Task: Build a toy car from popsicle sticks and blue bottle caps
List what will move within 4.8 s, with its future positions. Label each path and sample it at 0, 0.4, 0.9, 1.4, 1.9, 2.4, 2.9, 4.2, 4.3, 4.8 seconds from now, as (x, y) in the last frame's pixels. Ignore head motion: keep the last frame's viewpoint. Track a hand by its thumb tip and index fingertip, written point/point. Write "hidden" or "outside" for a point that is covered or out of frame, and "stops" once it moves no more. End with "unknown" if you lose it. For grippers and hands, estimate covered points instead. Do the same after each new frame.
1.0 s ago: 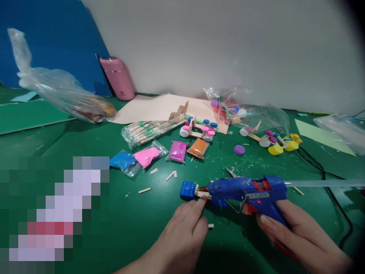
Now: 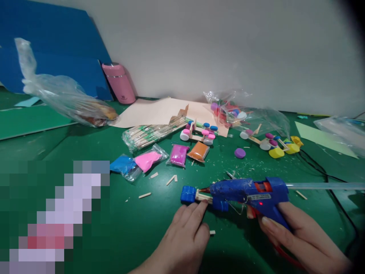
blue hot glue gun: (257, 198) (257, 198) (256, 198) (256, 193) (257, 197) (256, 193) (255, 191) (270, 164) (271, 165) (276, 175)
left hand: (202, 235)/(204, 232) (201, 233)/(204, 233) (202, 234)/(204, 232) (200, 233)/(203, 233) (201, 230)/(203, 233) (200, 233)/(202, 234) (200, 231)/(202, 234) (200, 233)/(203, 235) (201, 235)/(206, 235) (211, 239)/(213, 250)

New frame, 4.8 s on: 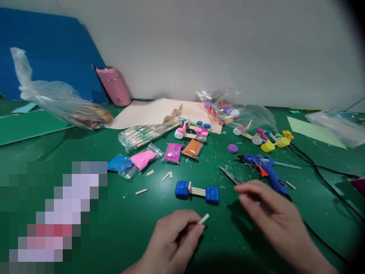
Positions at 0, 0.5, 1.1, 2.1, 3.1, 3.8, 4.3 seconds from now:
short wooden stick: (202, 220) (199, 209) (188, 183) (184, 168) (191, 175) stops
left hand: (201, 226)/(203, 236) (199, 224)/(198, 236) (188, 198)/(187, 203) (180, 174)/(180, 184) (186, 173)/(181, 187) stops
right hand: (244, 197)/(238, 192) (204, 197)/(201, 205) (198, 173)/(191, 174) (212, 198)/(207, 184) (199, 169)/(199, 176) stops

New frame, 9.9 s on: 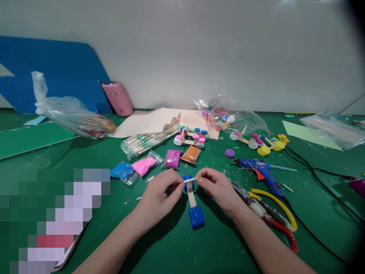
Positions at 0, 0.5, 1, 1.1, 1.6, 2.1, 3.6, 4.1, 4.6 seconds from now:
left hand: (181, 184)/(183, 191) (181, 184)/(183, 192) (181, 184)/(183, 188) (182, 184)/(182, 186) (182, 185)/(184, 186) (183, 185)/(189, 187) stops

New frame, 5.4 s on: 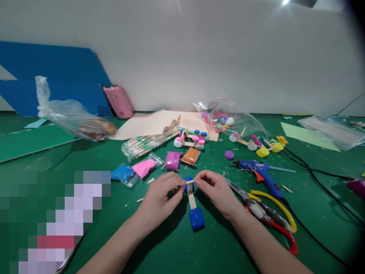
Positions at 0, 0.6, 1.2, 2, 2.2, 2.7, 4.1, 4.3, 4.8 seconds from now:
cut sheet of pale peach paper: (144, 125) (144, 125) (144, 125) (144, 125) (144, 125) (144, 125) (144, 125) (144, 125) (156, 120)
left hand: (183, 187)/(189, 190) (183, 186)/(189, 190) (184, 187)/(189, 190) (183, 187)/(189, 191) (183, 187)/(190, 191) (168, 175)/(173, 172) (142, 146)/(141, 142) (151, 139)/(149, 130) (153, 132)/(157, 134)
right hand: (194, 180)/(196, 185) (194, 179)/(196, 186) (194, 180)/(196, 186) (194, 180)/(196, 185) (194, 180)/(196, 185) (209, 166)/(203, 172) (224, 162)/(218, 163) stops

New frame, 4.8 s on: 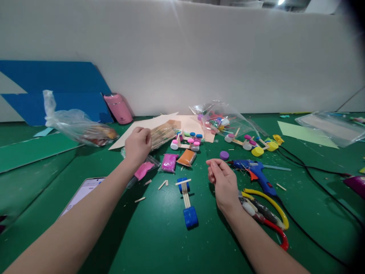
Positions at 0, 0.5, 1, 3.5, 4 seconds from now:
cut sheet of pale peach paper: (147, 126) (137, 133) (114, 132) (101, 128) (96, 145)
left hand: (149, 136)/(153, 138) (150, 147)/(153, 145) (154, 160)/(158, 154) (134, 164)/(143, 178) (155, 155)/(155, 163)
right hand: (212, 162)/(207, 164) (198, 156)/(192, 156) (169, 139)/(165, 135) (163, 136)/(158, 140) (200, 137)/(195, 140)

